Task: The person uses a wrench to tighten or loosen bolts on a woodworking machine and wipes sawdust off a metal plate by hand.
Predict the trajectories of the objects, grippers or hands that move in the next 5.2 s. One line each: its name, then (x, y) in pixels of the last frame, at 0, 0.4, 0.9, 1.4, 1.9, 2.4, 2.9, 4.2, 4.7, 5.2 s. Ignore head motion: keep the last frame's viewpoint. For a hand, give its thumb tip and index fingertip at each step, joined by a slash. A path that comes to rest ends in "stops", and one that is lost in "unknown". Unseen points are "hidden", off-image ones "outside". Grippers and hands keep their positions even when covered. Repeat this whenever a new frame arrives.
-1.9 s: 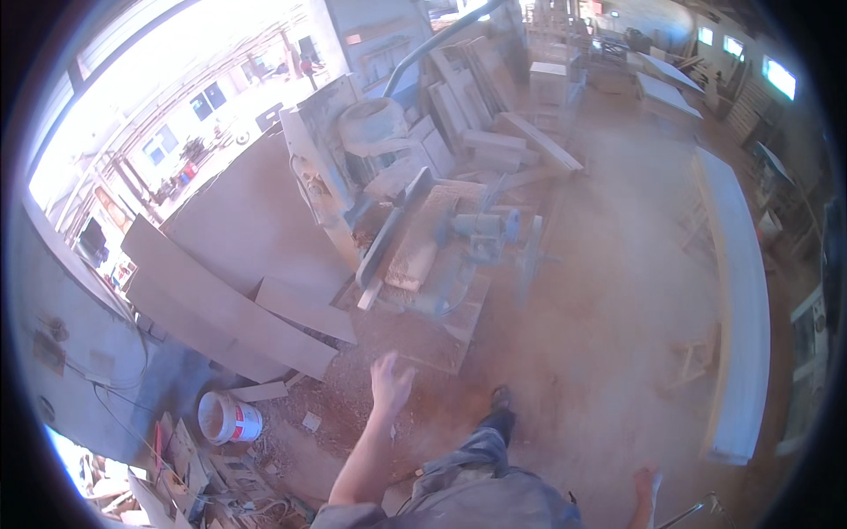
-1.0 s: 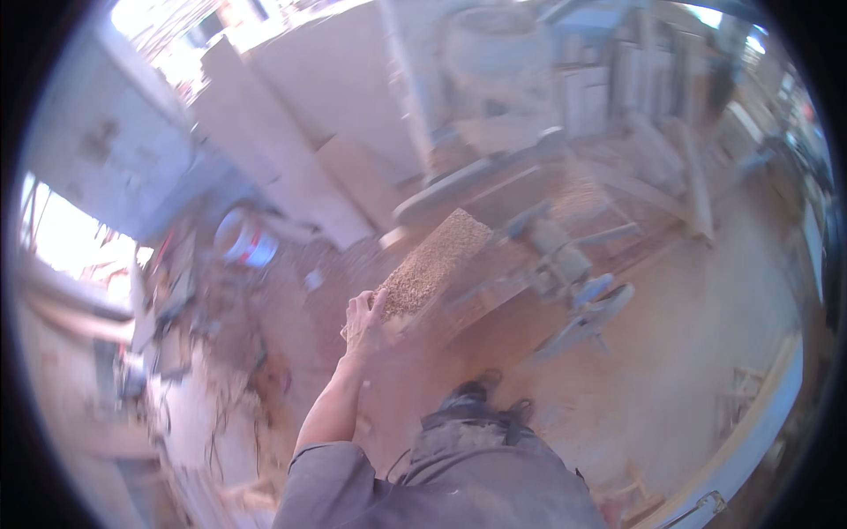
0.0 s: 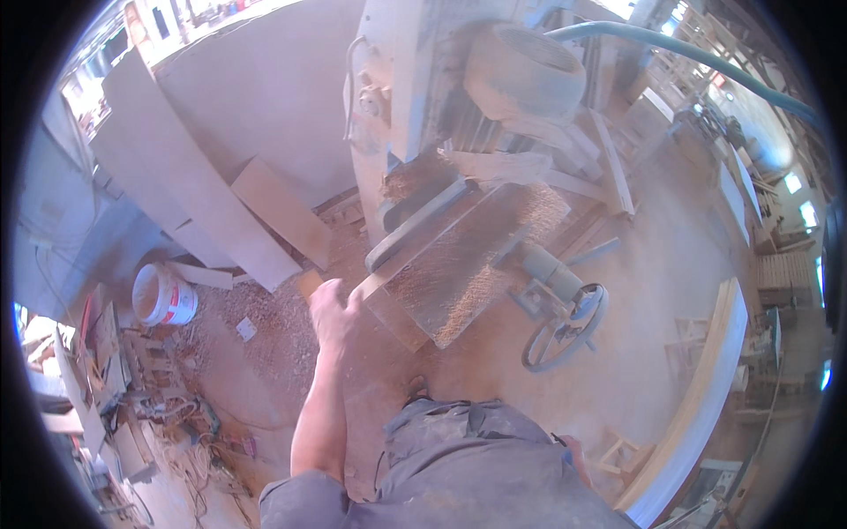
long thin wooden strip: (417, 245) (427, 247) (300, 365) (316, 411) stops
left hand: (355, 300)/(329, 287) (383, 314)/(380, 300) (301, 453)/(292, 441) (463, 404)/(457, 388) (586, 328)/(574, 310) (544, 363)/(543, 347) (513, 317)/(516, 305) (518, 350)/(516, 345) (512, 463)/(496, 458) (461, 523)/(452, 518)
right hand: (556, 445)/(555, 440) (547, 466)/(546, 463) (551, 444)/(549, 441) (564, 452)/(560, 449) (584, 465)/(582, 459) (603, 435)/(601, 430) (608, 392)/(604, 390) (614, 341)/(611, 336) (566, 356)/(558, 345) (505, 416)/(502, 405)

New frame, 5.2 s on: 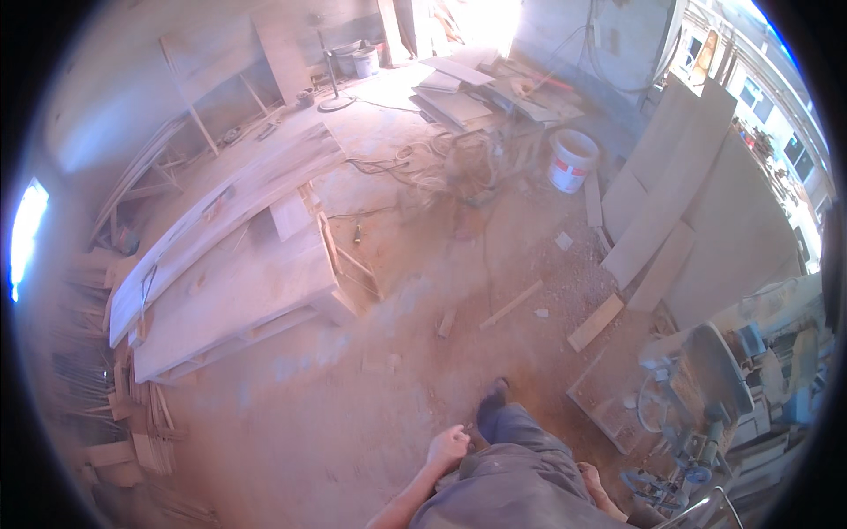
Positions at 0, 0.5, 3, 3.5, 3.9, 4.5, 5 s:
corded handheld power tool: hidden hidden (393, 107) (370, 20) (363, 18) (297, 55) (270, 90)
left hand: (463, 437)/(459, 428) (385, 352)/(377, 352) (316, 161)/(308, 154) (332, 157)/(312, 158) (333, 156)/(314, 159) (297, 77)/(296, 83) (257, 89)/(258, 93)
right hand: (566, 471)/(570, 469) (555, 355)/(555, 355) (393, 106)/(393, 113) (371, 10)/(366, 13) (362, 13)/(361, 16) (297, 48)/(293, 53) (267, 86)/(265, 91)

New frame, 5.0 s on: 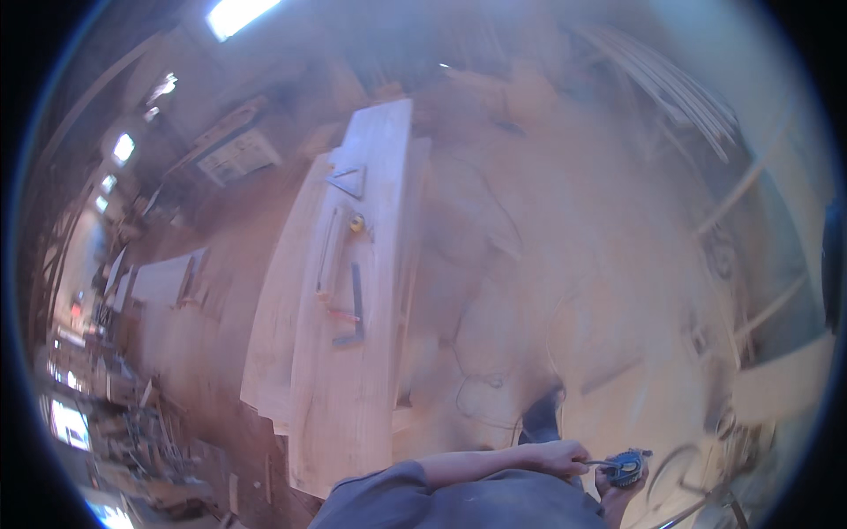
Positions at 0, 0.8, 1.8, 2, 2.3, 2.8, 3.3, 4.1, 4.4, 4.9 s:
corded handheld power tool: (625, 468) (584, 260) (569, 232) (568, 232) (559, 233) hidden hidden hidden hidden hidden
left hand: (587, 466)/(592, 458) (624, 247)/(624, 235) (697, 350)/(692, 361) (685, 342)/(679, 352) (665, 364)/(657, 382) (679, 349)/(675, 360) (669, 409)/(665, 418) (633, 461)/(632, 465) (613, 500)/(613, 501) outside
right hand: (647, 462)/(637, 454) (613, 240)/(608, 239) (572, 202)/(572, 201) (568, 198)/(570, 196) (567, 196)/(563, 197) (513, 201)/(507, 198) (537, 290)/(539, 292) (486, 366)/(481, 368) (445, 422)/(439, 422) (516, 478)/(511, 475)

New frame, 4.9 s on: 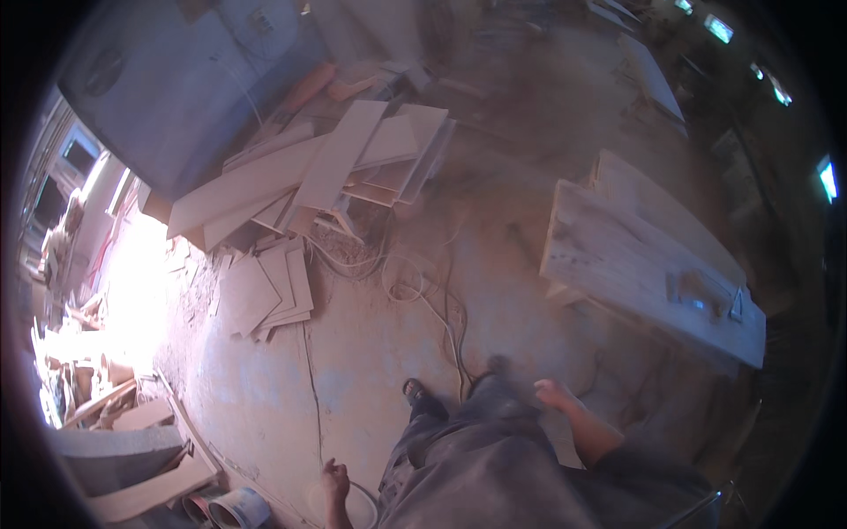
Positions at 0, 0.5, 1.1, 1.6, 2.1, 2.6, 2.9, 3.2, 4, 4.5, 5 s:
left hand: (340, 466)/(332, 459) (377, 392)/(373, 384) (386, 443)/(380, 438) (396, 338)/(389, 328) (414, 275)/(413, 268) (480, 259)/(489, 258) (511, 405)/(521, 398) (527, 465)/(528, 453) outside outside outside
right hand: (538, 392)/(536, 386) (585, 457)/(589, 456) (554, 402)/(553, 395) (570, 390)/(570, 389) (533, 408)/(533, 404) (360, 431)/(356, 431) (383, 466)/(384, 469) (392, 515)/(393, 513) outside outside outside

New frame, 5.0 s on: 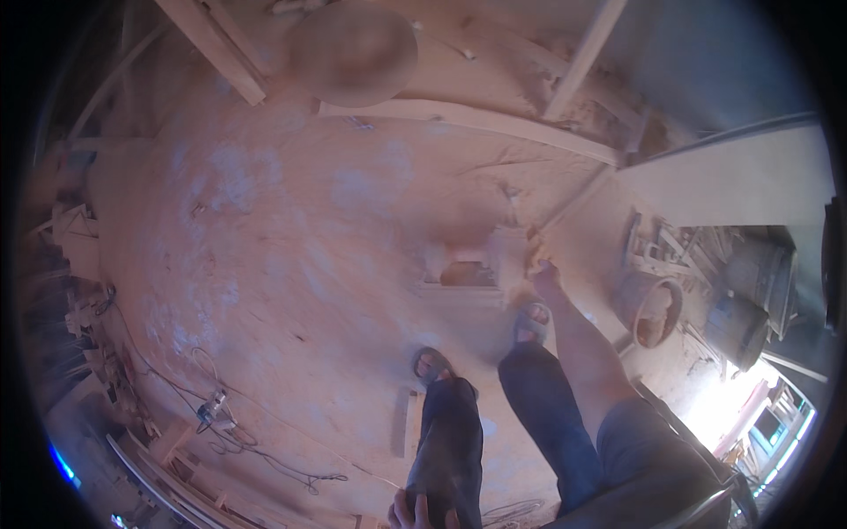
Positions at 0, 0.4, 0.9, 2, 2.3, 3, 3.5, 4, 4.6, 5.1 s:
metal ring wrench: (536, 255) (549, 261) (630, 319) outside outside outside outside outside outside outside
left hand: (455, 511)/(421, 493) (444, 514)/(411, 497) (475, 522)/(453, 506) outside outside outside outside outside outside outside
right hand: (531, 270)/(533, 265) (542, 269)/(544, 267) (639, 371)/(638, 365) outside outside outside outside outside outside outside

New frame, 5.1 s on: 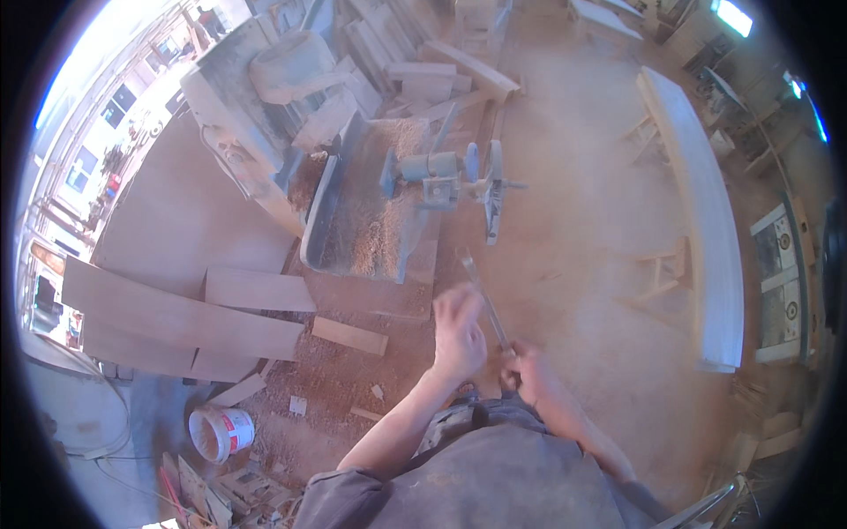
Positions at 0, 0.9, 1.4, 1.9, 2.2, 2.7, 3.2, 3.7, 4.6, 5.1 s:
metal ring wrench: (491, 312) (444, 236) (457, 231) (456, 226) (476, 206) (483, 224) (487, 214) (490, 211) stops
left hand: (481, 320)/(482, 298) (443, 227)/(452, 230) (452, 223)/(464, 228) (451, 223)/(464, 226) (464, 204)/(476, 200) (466, 215)/(481, 219) (472, 209)/(485, 212) (474, 203)/(489, 204) (476, 204)/(493, 213) (484, 203)/(501, 210)
right hand: (501, 355)/(500, 353) (444, 281)/(442, 279) (468, 273)/(473, 271) (485, 264)/(489, 262) (514, 216)/(516, 214) (508, 240)/(510, 244) (513, 228)/(510, 233) (514, 225)/(512, 230) (513, 222)/(516, 226) (518, 226)/(522, 230)

